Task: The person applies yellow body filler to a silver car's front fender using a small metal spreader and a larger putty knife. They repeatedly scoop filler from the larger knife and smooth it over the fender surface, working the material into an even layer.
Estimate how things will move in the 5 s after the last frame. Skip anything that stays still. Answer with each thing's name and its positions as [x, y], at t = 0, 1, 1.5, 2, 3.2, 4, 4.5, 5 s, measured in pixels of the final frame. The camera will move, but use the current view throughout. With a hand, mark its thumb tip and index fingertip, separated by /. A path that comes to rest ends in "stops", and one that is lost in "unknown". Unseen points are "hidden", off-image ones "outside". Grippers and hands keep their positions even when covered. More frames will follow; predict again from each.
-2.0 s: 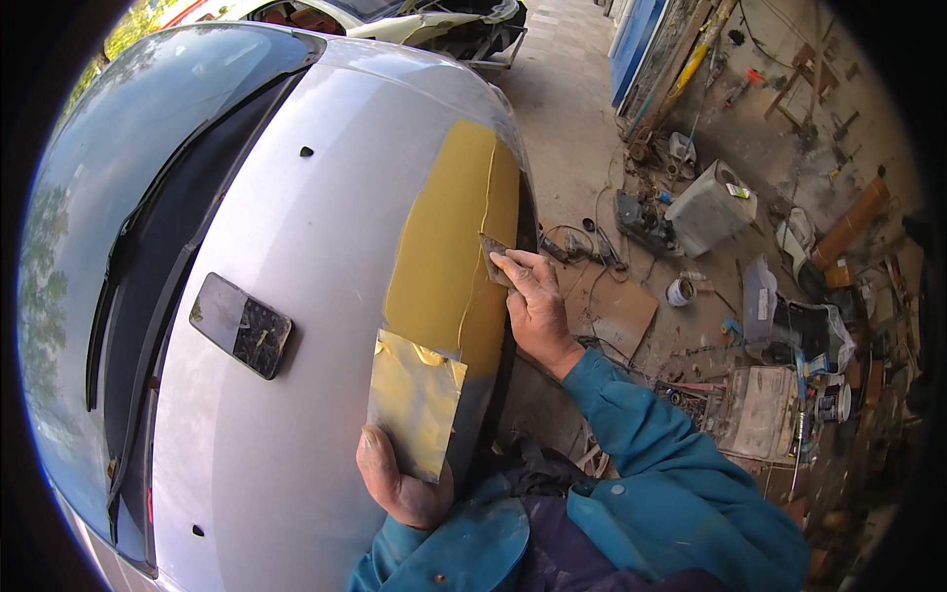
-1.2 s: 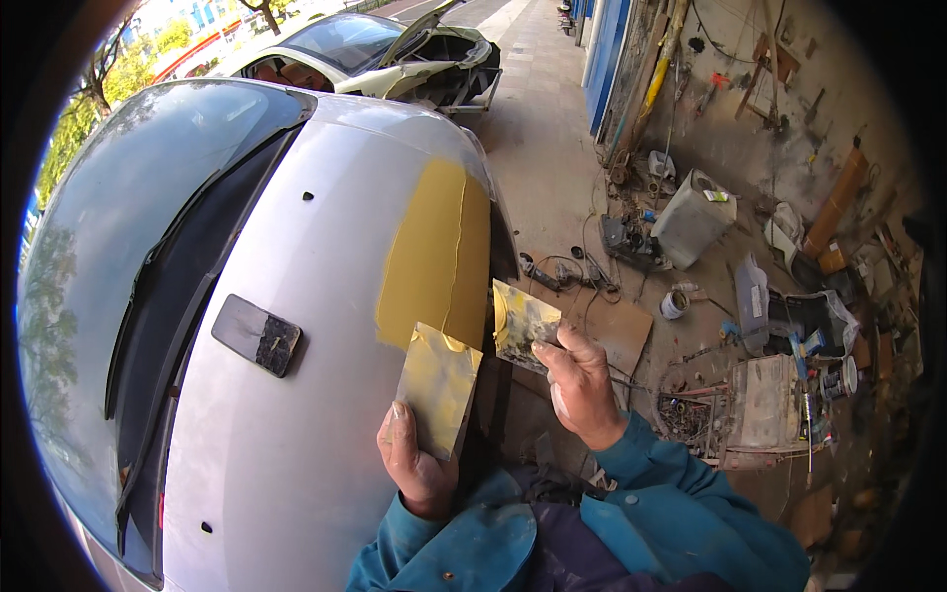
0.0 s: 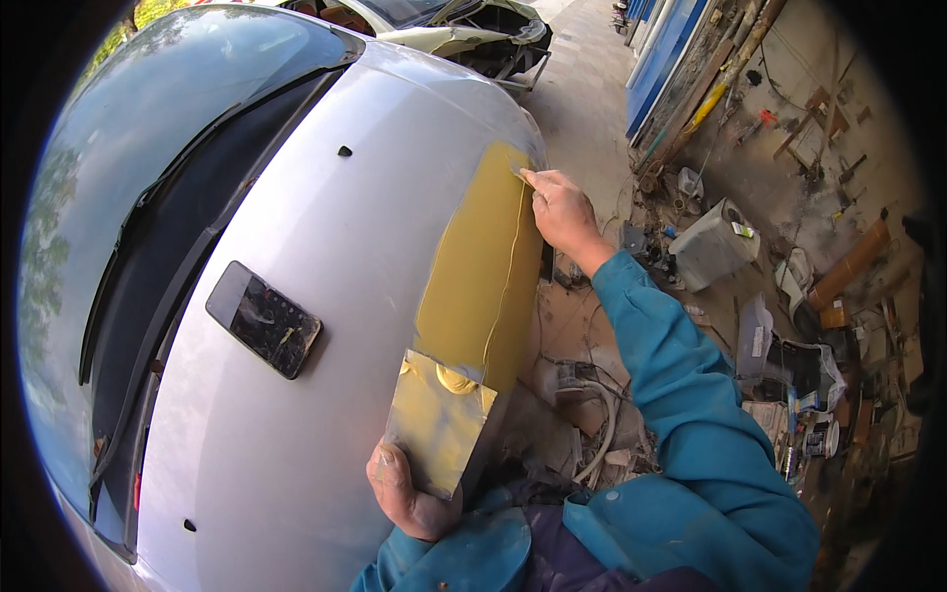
large rectangular metal putty knife: [436, 422] [382, 408] [469, 417] [429, 412] [447, 420] [448, 424] [451, 435] [425, 432]
small metal filler spreader: [522, 178] [448, 390] [544, 352] [556, 361] [536, 165] [515, 194] [479, 292] [469, 411]
left hand: [370, 450]/[407, 407] [346, 445]/[363, 410] [405, 433]/[435, 397] [377, 443]/[414, 419] [434, 462]/[438, 429] [436, 465]/[437, 425] [439, 477]/[440, 433] [401, 476]/[425, 429]
right hand: [540, 193]/[524, 174] [479, 423]/[456, 394] [565, 387]/[552, 351] [576, 378]/[562, 357] [548, 162]/[536, 148] [535, 212]/[510, 184] [499, 320]/[475, 281] [490, 421]/[466, 402]

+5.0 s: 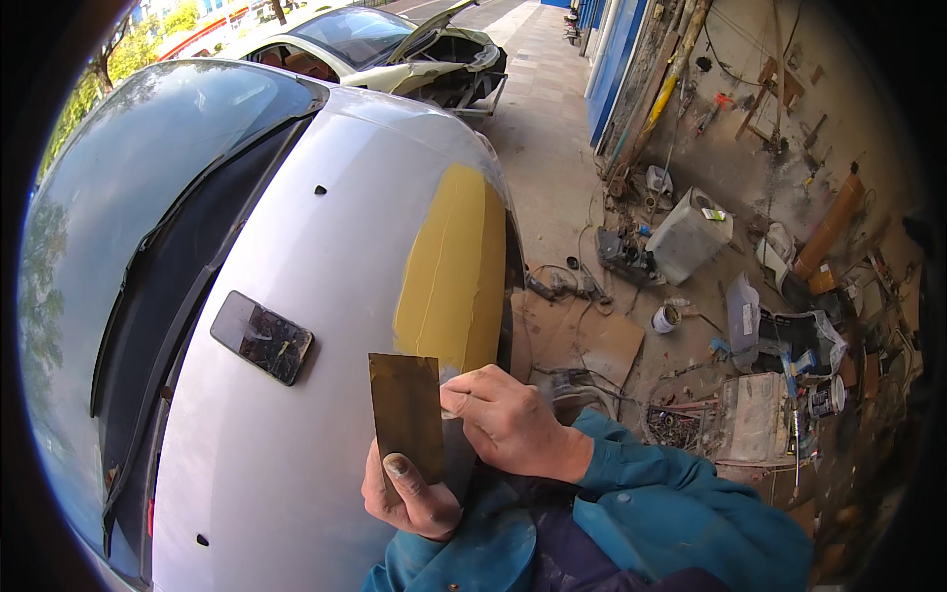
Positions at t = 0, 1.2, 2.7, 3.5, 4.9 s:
small metal filler spreader: [450, 403] [489, 186] [483, 381] [491, 222] [483, 392]
left hand: [387, 454]/[409, 417] [347, 445]/[377, 414] [375, 431]/[404, 401] [353, 446]/[383, 410] [362, 434]/[390, 398]
right hand: [471, 411]/[446, 394] [504, 205]/[493, 185] [509, 387]/[486, 371] [509, 243]/[493, 215] [511, 377]/[483, 360]

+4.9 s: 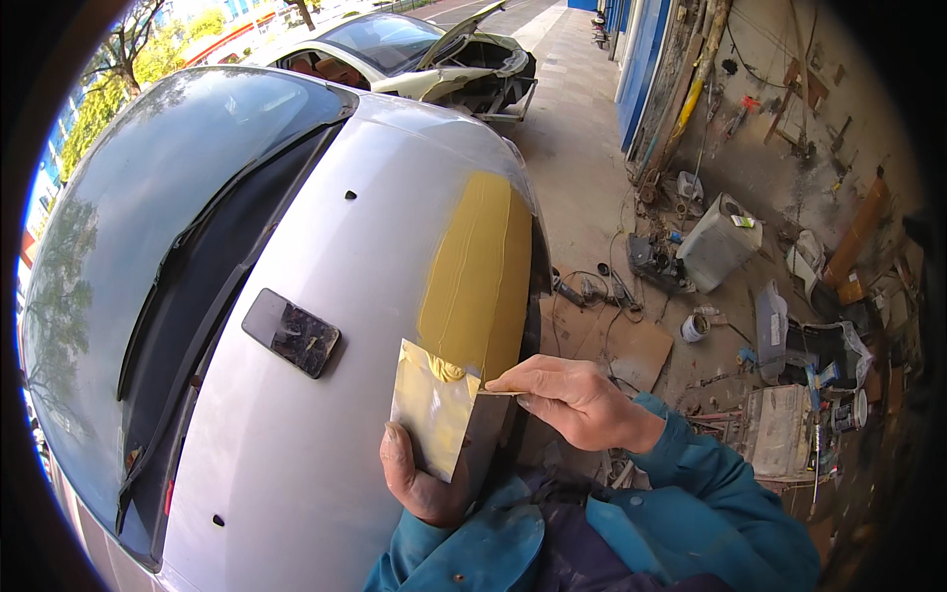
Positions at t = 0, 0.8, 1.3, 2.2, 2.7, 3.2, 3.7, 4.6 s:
large rectangular metal putty knife: [432, 408] [430, 417] [509, 454] [481, 403] [492, 407] [520, 393] [463, 408] [481, 407]
small metal filler spreader: [500, 392] [469, 187] [424, 320] [531, 365] [568, 385] [563, 366] [506, 171] [469, 219]
left hand: [382, 428]/[412, 395] [370, 446]/[402, 408] [443, 471]/[502, 454] [430, 423]/[463, 387] [468, 434]/[480, 410] [509, 430]/[508, 398] [451, 441]/[456, 419] [471, 448]/[469, 416]
right hand: [527, 379]/[501, 361] [497, 197]/[472, 182] [462, 341]/[427, 316] [552, 398]/[527, 364] [585, 402]/[568, 380] [578, 363]/[555, 338] [524, 175]/[503, 164] [493, 231]/[464, 215]

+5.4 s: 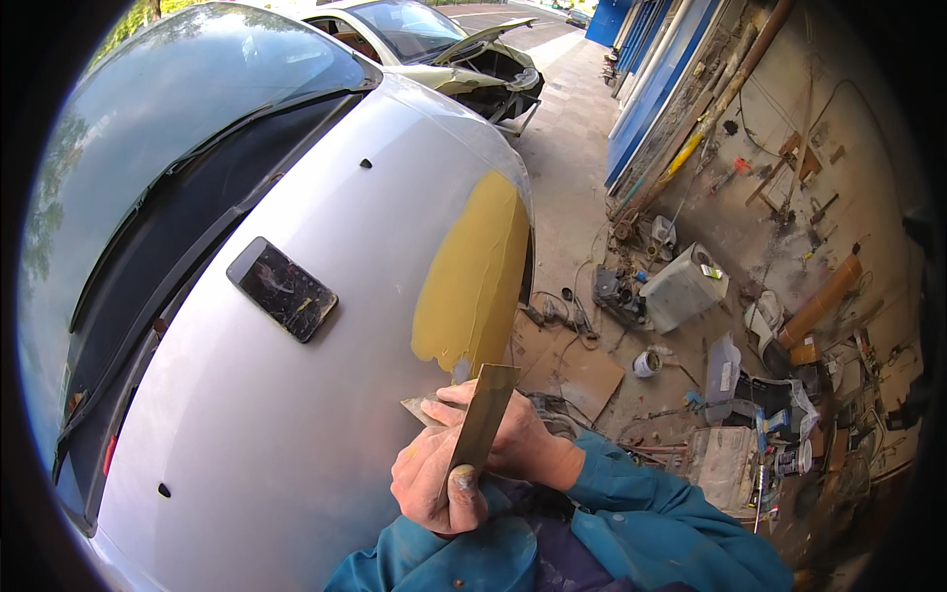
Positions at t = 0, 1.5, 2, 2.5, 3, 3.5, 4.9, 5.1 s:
large rectangular metal putty knife: [482, 420] [518, 383] [495, 403] [502, 402] [524, 410] [521, 439] [446, 423] [439, 426]
small metal filler spreader: [422, 410] [567, 350] [525, 194] [500, 188] [462, 267] [437, 408] [527, 215] [522, 206]
left hand: [470, 464]/[473, 426] [500, 428]/[503, 393] [486, 437]/[484, 406] [495, 435]/[491, 403] [510, 457]/[507, 416] [507, 480]/[505, 439] [388, 433]/[416, 400] [376, 435]/[401, 399]
right hand: [457, 419]/[437, 398] [583, 341]/[564, 325] [534, 194]/[530, 185] [512, 198]/[495, 183] [486, 290]/[461, 259] [443, 427]/[427, 404] [534, 229]/[530, 213] [527, 220]/[521, 203]

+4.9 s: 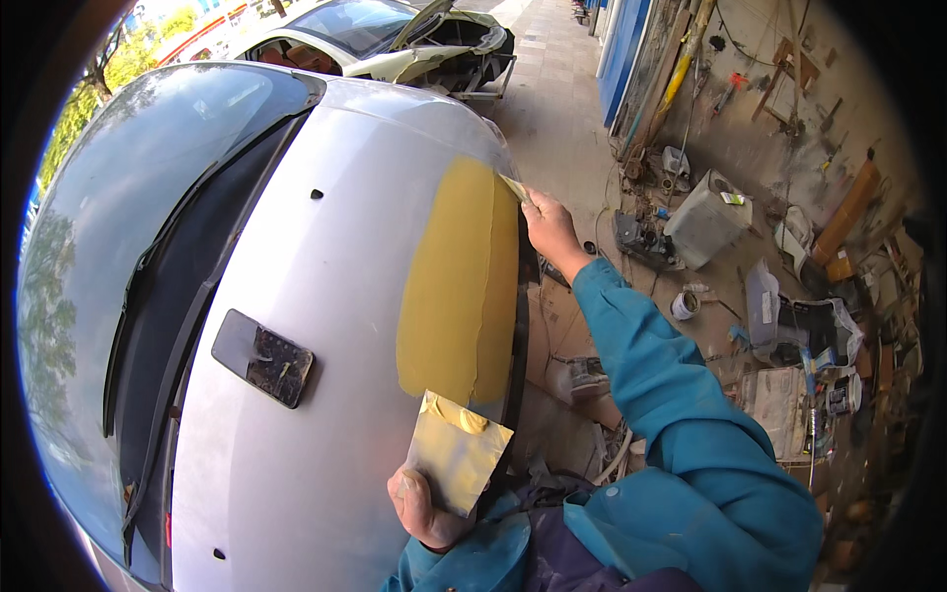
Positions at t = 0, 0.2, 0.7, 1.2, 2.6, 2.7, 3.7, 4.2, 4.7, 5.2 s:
large rectangular metal putty knife: [456, 451] [450, 455] [405, 449] [393, 441] [387, 424] [384, 422] [377, 418] [486, 435] [355, 411] [365, 430]
small metal filler spreader: [515, 189] [507, 181] [497, 278] [483, 407] [525, 397] [520, 395] [498, 396] [573, 397] [556, 289] [522, 214]
left hand: [395, 476]/[424, 431] [385, 479]/[409, 432] [356, 475]/[390, 438] [352, 472]/[388, 437] [402, 444]/[353, 429] [399, 445]/[353, 425] [340, 436]/[364, 394] [447, 445]/[470, 429] [318, 431]/[333, 380] [321, 441]/[335, 392]
right hand: [525, 203]/[518, 186] [516, 195]/[506, 178] [517, 301]/[501, 271] [505, 422]/[480, 400] [539, 412]/[514, 418] [539, 410]/[513, 415] [502, 413]/[488, 392] [579, 420]/[561, 392] [563, 292]/[553, 283] [522, 217]/[514, 211]

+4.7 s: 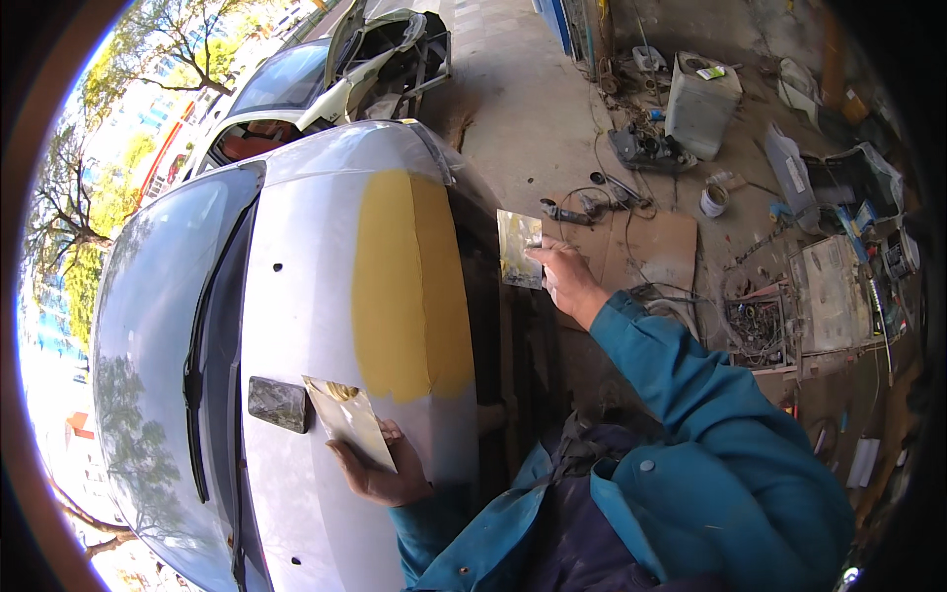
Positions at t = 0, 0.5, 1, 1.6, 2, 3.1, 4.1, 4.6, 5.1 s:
large rectangular metal putty knife: [351, 422] [364, 435] [370, 424] [486, 413] [464, 427] [521, 441] [459, 433] [375, 551] [387, 567]
small metal filler spreader: [519, 249] [468, 190] [495, 304] [550, 344] [535, 398] [581, 456] [435, 385] [329, 530] [341, 547]
left hand: [321, 445]/[330, 403] [328, 452]/[337, 411] [332, 444]/[349, 409] [451, 432]/[478, 415] [430, 454]/[456, 424] [468, 450]/[508, 423] [432, 470]/[442, 448] [371, 570]/[362, 561] [382, 583]/[375, 586]
right hand: [526, 249]/[515, 243] [468, 193]/[461, 191] [497, 324]/[481, 306] [562, 374]/[539, 356] [549, 409]/[527, 391] [556, 424]/[520, 424] [497, 233]/[462, 241] [477, 211]/[451, 168] [510, 223]/[498, 191]

